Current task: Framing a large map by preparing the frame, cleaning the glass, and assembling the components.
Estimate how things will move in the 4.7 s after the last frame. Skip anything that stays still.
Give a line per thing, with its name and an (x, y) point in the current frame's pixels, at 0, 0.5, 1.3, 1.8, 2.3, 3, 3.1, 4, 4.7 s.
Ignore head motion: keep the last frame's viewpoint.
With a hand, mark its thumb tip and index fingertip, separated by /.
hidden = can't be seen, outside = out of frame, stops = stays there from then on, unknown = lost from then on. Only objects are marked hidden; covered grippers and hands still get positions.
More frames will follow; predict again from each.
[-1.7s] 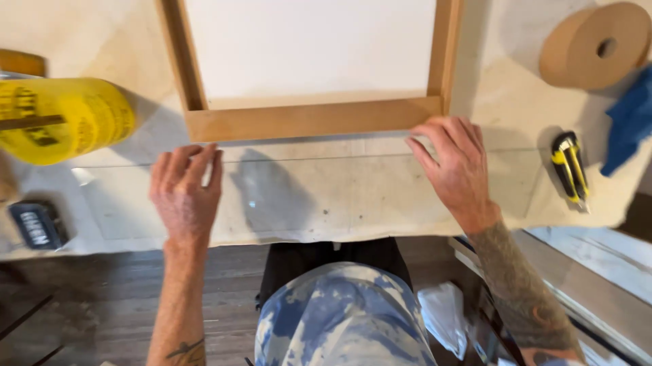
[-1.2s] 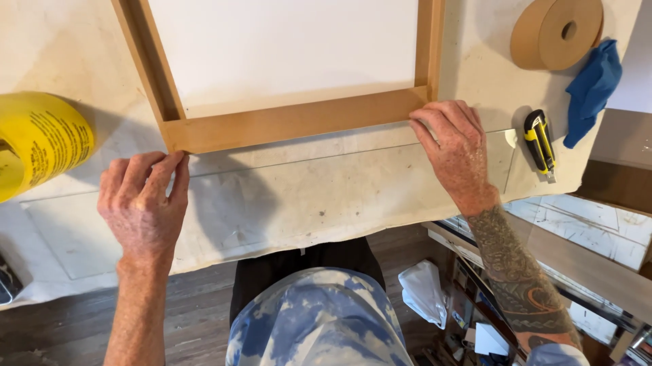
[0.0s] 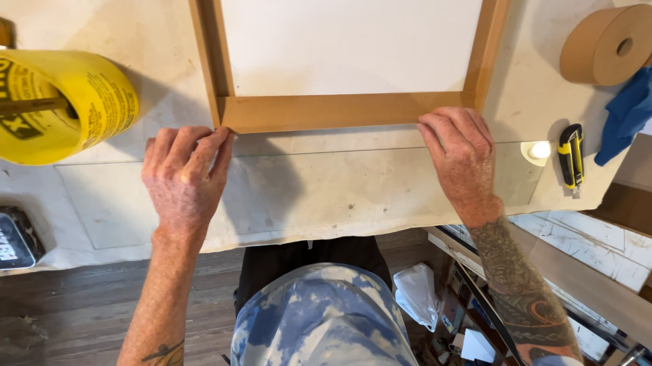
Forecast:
strip of brown paper tape: (344, 112) (331, 108) (343, 111) (344, 112) (343, 117) (344, 118) (343, 118) (349, 113) (342, 114)
left hand: (223, 129)/(225, 133) (221, 130)/(214, 132) (226, 133)/(227, 126) (227, 133)/(222, 137) (233, 137)/(221, 140) (229, 134)/(219, 145) (229, 134)/(219, 144) (214, 135)/(218, 138) (218, 132)/(218, 137)
right hand: (418, 121)/(423, 119) (324, 125)/(326, 125) (246, 129)/(236, 127) (324, 136)/(320, 124) (429, 130)/(433, 115) (441, 130)/(448, 116) (425, 132)/(432, 115) (284, 138)/(274, 125) (269, 129)/(256, 128)

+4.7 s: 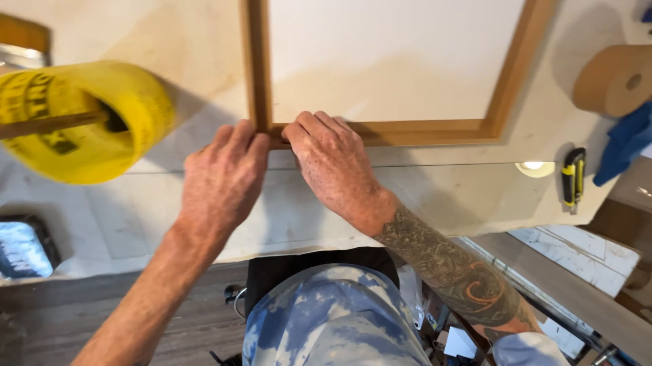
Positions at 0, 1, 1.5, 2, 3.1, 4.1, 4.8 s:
left hand: (259, 147)/(259, 152) (253, 147)/(251, 161) (351, 140)/(354, 142) (376, 138)/(376, 136) (260, 142)/(254, 147) (252, 143)/(250, 145) (269, 154)/(257, 142)
right hand: (305, 144)/(294, 143) (464, 147)/(469, 132) (418, 140)/(419, 133) (403, 136)/(403, 134) (476, 142)/(481, 129) (310, 150)/(301, 139) (466, 149)/(473, 132)

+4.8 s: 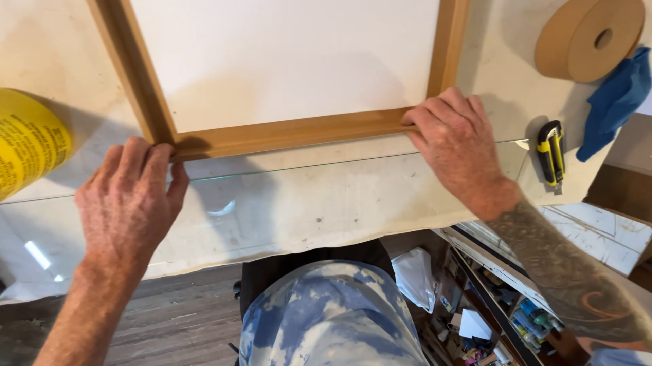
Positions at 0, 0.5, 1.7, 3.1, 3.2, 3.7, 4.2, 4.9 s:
blue cloth: (616, 102) (616, 102) (472, 199) (449, 230) (455, 234) (424, 217) (336, 166) (266, 152)
left hand: (182, 163)/(164, 152) (187, 169)/(185, 151) (565, 287)/(542, 227) (568, 275)/(568, 246) (551, 265)/(553, 242) (461, 262)/(466, 267) (311, 257)/(273, 210) (162, 155)/(139, 144)
right hand: (409, 134)/(413, 115) (543, 131)/(567, 113) (607, 241)/(603, 224) (561, 271)/(559, 255) (603, 296)/(570, 273) (486, 250)/(505, 235) (284, 172)/(275, 155) (185, 142)/(165, 136)

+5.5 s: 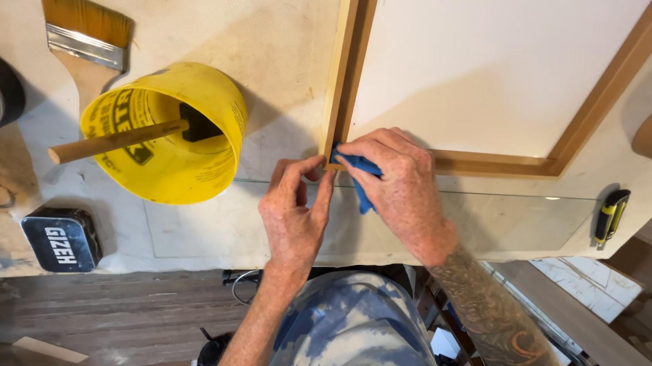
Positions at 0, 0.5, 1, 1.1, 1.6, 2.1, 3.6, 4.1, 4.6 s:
blue cloth: (359, 171) (348, 171) (379, 166) (388, 166) (445, 169) (501, 173) (615, 213) (612, 234) (613, 233)
left hand: (331, 168)/(322, 158) (331, 171)/(322, 158) (331, 169)/(321, 157) (330, 169)/(321, 158) (330, 168)/(319, 156) (328, 171)/(313, 164) (523, 196)/(542, 185) (514, 163)/(527, 160) (509, 149)/(550, 162)
right hand: (341, 158)/(338, 150) (342, 165)/(335, 152) (381, 165)/(372, 156) (390, 168)/(381, 156) (445, 177)/(437, 160) (501, 185)/(497, 160) (606, 194)/(619, 185) (604, 220)/(610, 213) (602, 218)/(610, 211)

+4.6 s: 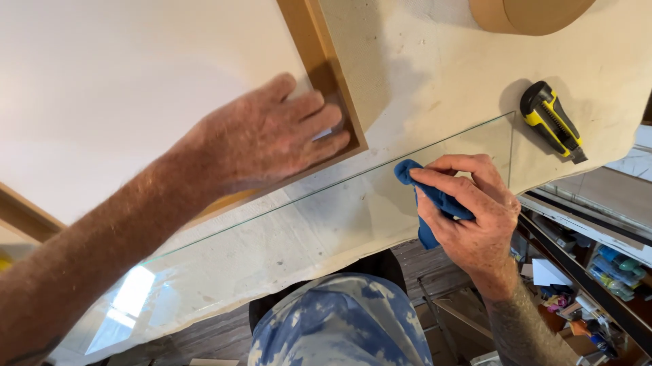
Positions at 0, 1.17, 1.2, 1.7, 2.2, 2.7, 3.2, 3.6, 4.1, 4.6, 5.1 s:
blue cloth: (433, 198) (345, 146) (345, 146) (332, 154) (260, 189) (188, 220) (89, 264) (84, 287) (25, 280) (50, 276) outside
left hand: (281, 138)/(340, 127) (255, 239)/(219, 212) (255, 239)/(220, 212) (267, 239)/(226, 210) (261, 258)/(223, 230) (251, 269)/(225, 246) (218, 287)/(213, 292) (142, 313)/(133, 303) (49, 295)/(35, 293) (52, 291)/(43, 289) (53, 299)/(43, 295)
right hand: (418, 180)/(416, 169) (341, 150)/(321, 148) (340, 149)/(326, 151) (323, 153)/(321, 168) (245, 184)/(247, 207) (181, 216)/(172, 239) (93, 263)/(61, 289) (72, 294)/(41, 282) (0, 287)/outside (42, 287)/(35, 293) outside

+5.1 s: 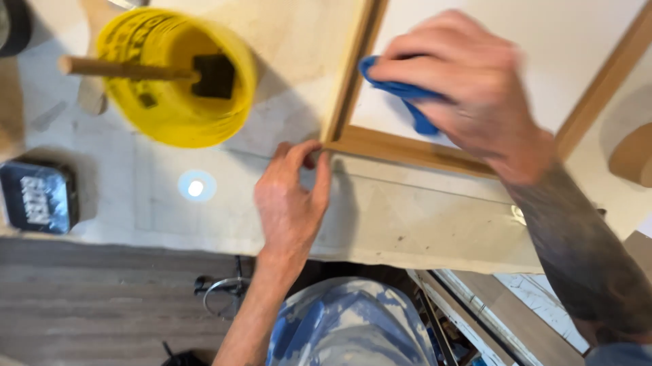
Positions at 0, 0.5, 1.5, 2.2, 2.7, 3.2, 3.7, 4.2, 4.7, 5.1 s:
wooden picture frame with map: (520, 51) (520, 51) (520, 51) (520, 51) (520, 51) (520, 51) outside outside hidden hidden
blue cloth: (404, 91) (588, 199) (533, 196) (383, 175) (330, 155) (567, 216) (580, 199) (580, 199) (580, 199) hidden
left hand: (322, 155)/(322, 147) (499, 220)/(509, 196) (518, 213)/(524, 190) (383, 278)/(386, 257) (344, 281)/(346, 258) (362, 248)/(367, 223) outside outside unknown
right hand: (391, 63)/(375, 69) (588, 195)/(585, 183) (565, 205)/(552, 190) (401, 178)/(398, 162) (353, 163)/(338, 148) (611, 224)/(620, 209) outside/(650, 53) outside unknown

